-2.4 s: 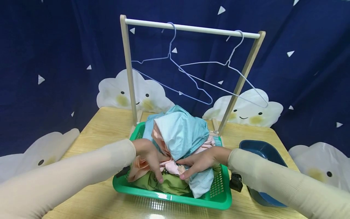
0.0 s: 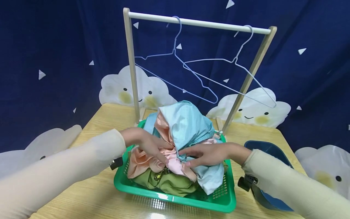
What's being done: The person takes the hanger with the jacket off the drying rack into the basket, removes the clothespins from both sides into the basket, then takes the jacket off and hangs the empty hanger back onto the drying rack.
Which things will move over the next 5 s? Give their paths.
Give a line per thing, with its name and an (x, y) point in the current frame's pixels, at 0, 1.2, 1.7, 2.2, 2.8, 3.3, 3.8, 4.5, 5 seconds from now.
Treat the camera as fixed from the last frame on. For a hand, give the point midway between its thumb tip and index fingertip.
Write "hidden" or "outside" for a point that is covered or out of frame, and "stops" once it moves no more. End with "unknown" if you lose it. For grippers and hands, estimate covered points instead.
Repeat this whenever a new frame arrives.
light blue and peach-pink jacket: (180, 143) (180, 146) (181, 145) (182, 154) (183, 164) (183, 164) (181, 164) (179, 161) (179, 159)
left hand: (173, 154) (174, 111) (175, 106) (171, 136) (168, 161) (175, 161) unknown
right hand: (183, 158) (205, 125) (202, 122) (200, 130) (193, 161) (193, 166) (191, 167) (192, 163) (193, 162)

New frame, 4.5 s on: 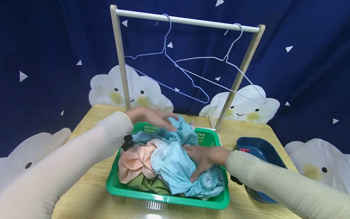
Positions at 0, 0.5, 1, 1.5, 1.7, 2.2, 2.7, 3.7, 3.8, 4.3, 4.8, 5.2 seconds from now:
light blue and peach-pink jacket: (172, 161) (172, 159) (173, 167) stops
left hand: (178, 127) (178, 114) (182, 146) (167, 163) unknown
right hand: (186, 162) (186, 161) (190, 154) (183, 166) stops

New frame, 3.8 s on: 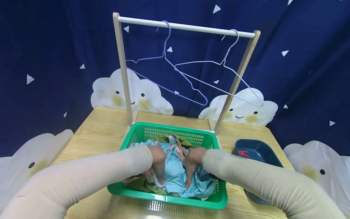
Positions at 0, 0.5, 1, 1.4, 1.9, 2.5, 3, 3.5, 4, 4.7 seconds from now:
light blue and peach-pink jacket: (173, 170) (174, 170) (173, 170) (173, 170) (172, 170) (171, 168) (169, 165) (170, 162) (173, 159) (173, 159)
right hand: (181, 169) (182, 168) (182, 169) (182, 169) (181, 169) (183, 163) (186, 156) (192, 146) (205, 141) (220, 143)

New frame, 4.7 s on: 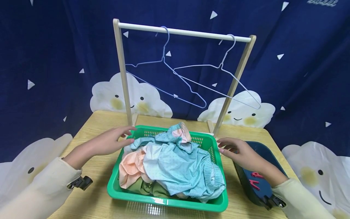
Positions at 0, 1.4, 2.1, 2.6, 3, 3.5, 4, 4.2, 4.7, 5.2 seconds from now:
green plastic laundry basket: (169, 171) (169, 171) (171, 166) (171, 159) (171, 155) (172, 149) stops
left hand: (137, 134) (126, 146) (129, 143) (130, 139) (131, 136) (132, 132) stops
right hand: (219, 145) (221, 164) (221, 159) (220, 153) (219, 149) (217, 144) stops

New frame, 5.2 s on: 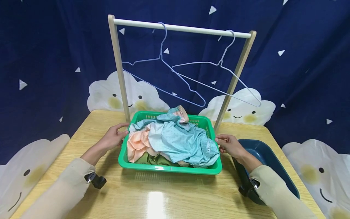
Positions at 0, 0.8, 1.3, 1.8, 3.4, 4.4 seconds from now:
left hand: (131, 128) (131, 128) (125, 126) (123, 125) (131, 133) unknown
right hand: (216, 140) (216, 139) (218, 138) (230, 139) (278, 158) unknown

